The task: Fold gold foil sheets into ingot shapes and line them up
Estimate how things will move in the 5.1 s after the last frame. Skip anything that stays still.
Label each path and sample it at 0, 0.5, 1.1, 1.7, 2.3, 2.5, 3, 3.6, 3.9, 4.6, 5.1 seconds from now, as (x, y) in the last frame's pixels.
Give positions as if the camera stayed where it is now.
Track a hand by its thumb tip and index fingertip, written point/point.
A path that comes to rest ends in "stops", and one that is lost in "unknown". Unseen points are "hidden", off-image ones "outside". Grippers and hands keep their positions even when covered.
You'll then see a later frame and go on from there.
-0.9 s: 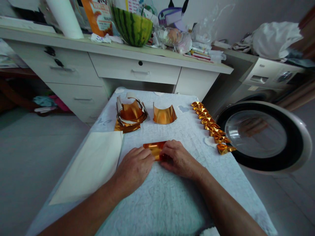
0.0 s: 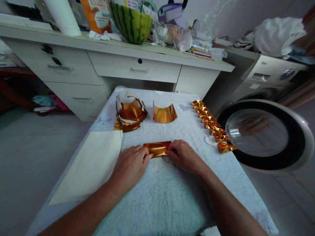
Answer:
right hand: (168, 152)/(169, 155) (168, 151)/(169, 154) (167, 151)/(170, 154) (167, 150)/(170, 152) (157, 152)/(160, 152) (149, 152)/(159, 150) (154, 153)/(163, 147) (169, 151)/(175, 142) (174, 145)/(174, 141) (153, 153)/(163, 132) (160, 154)/(168, 130)

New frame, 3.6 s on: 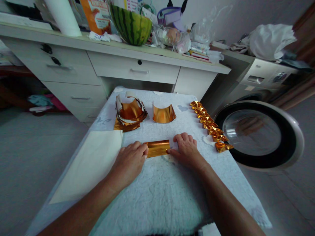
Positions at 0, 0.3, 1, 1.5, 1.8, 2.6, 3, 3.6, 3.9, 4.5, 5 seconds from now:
gold foil sheet with white backing: (157, 149) (157, 148) (157, 148) (157, 149) (157, 149) (156, 150) (156, 147) (156, 151) (158, 145) (151, 149) (145, 143)
left hand: (144, 155)/(146, 157) (144, 155)/(145, 157) (148, 154)/(147, 155) (147, 154)/(147, 156) (146, 155)/(146, 157) (146, 154)/(146, 141) (148, 151)/(147, 150) (148, 145)/(147, 146) (146, 147)/(146, 140) (157, 154)/(154, 150) (145, 147)/(141, 154)
right hand: (168, 150)/(174, 142) (173, 145)/(173, 140) (153, 152)/(163, 132) (159, 153)/(167, 130) (170, 152)/(170, 131) (169, 150)/(168, 149) (169, 145)/(170, 147) (169, 144)/(171, 142) (168, 142)/(172, 143) (162, 155)/(155, 147) (164, 148)/(161, 144)

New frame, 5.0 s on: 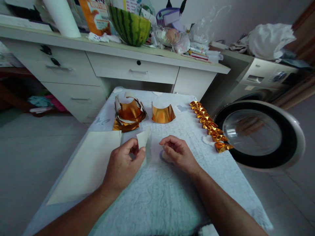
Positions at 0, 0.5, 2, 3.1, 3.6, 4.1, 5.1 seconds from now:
gold foil sheet with white backing: (143, 143) (155, 148) (159, 156) (157, 150) stops
left hand: (144, 148)/(139, 154) (145, 148)/(142, 150) (158, 170)/(160, 154) (151, 153)/(150, 158) stops
right hand: (162, 148)/(159, 145) (168, 137)/(170, 143) (175, 160)/(165, 157) (166, 151)/(169, 154) (164, 151)/(167, 147) (164, 150)/(167, 147) (166, 150)/(165, 150)

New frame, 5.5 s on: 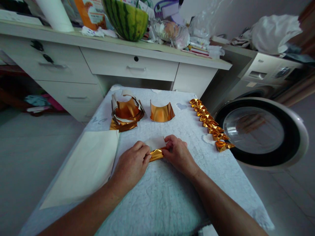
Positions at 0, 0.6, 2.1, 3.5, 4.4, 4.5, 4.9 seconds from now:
right hand: (164, 150)/(163, 144) (163, 149)/(163, 153) (164, 147)/(164, 152) (162, 150)/(162, 151) stops

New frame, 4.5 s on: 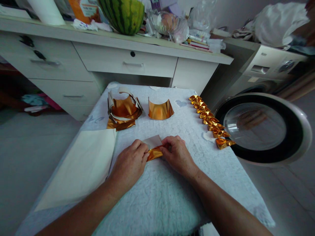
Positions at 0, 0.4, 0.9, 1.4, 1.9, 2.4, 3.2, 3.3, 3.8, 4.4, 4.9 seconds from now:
left hand: (146, 152)/(147, 156) (146, 152)/(148, 156) (146, 152)/(147, 156) (144, 152)/(142, 156) (140, 153)/(145, 155) (144, 157)/(144, 156) (139, 160)/(144, 155) (139, 160)/(144, 154) (138, 160)/(144, 155) (148, 164)/(147, 156) (143, 152)/(146, 154)
right hand: (161, 148)/(161, 149) (161, 148)/(159, 149) (162, 148)/(160, 149) (164, 148)/(163, 142) (162, 149)/(156, 153) (151, 155)/(157, 151) (154, 155)/(161, 146) (158, 153)/(164, 143) (169, 151)/(172, 141) (163, 154)/(159, 153) (164, 150)/(161, 152)

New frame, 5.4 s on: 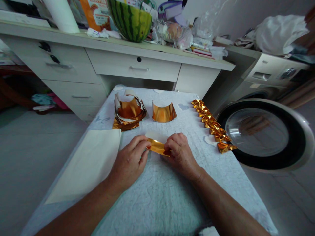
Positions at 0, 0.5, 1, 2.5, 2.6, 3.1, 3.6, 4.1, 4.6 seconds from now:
left hand: (146, 149)/(152, 145) (148, 157)/(153, 153) (155, 158)/(156, 159) (154, 154)/(154, 157) (154, 154)/(154, 157) (156, 155)/(158, 154) (156, 155)/(162, 152) stops
right hand: (166, 150)/(165, 152) (163, 156)/(159, 159) (163, 158)/(162, 157) (162, 152)/(164, 156) (162, 152)/(164, 156) (163, 152)/(164, 156) (162, 152)/(164, 155) (163, 152)/(163, 147) (159, 152)/(163, 144)

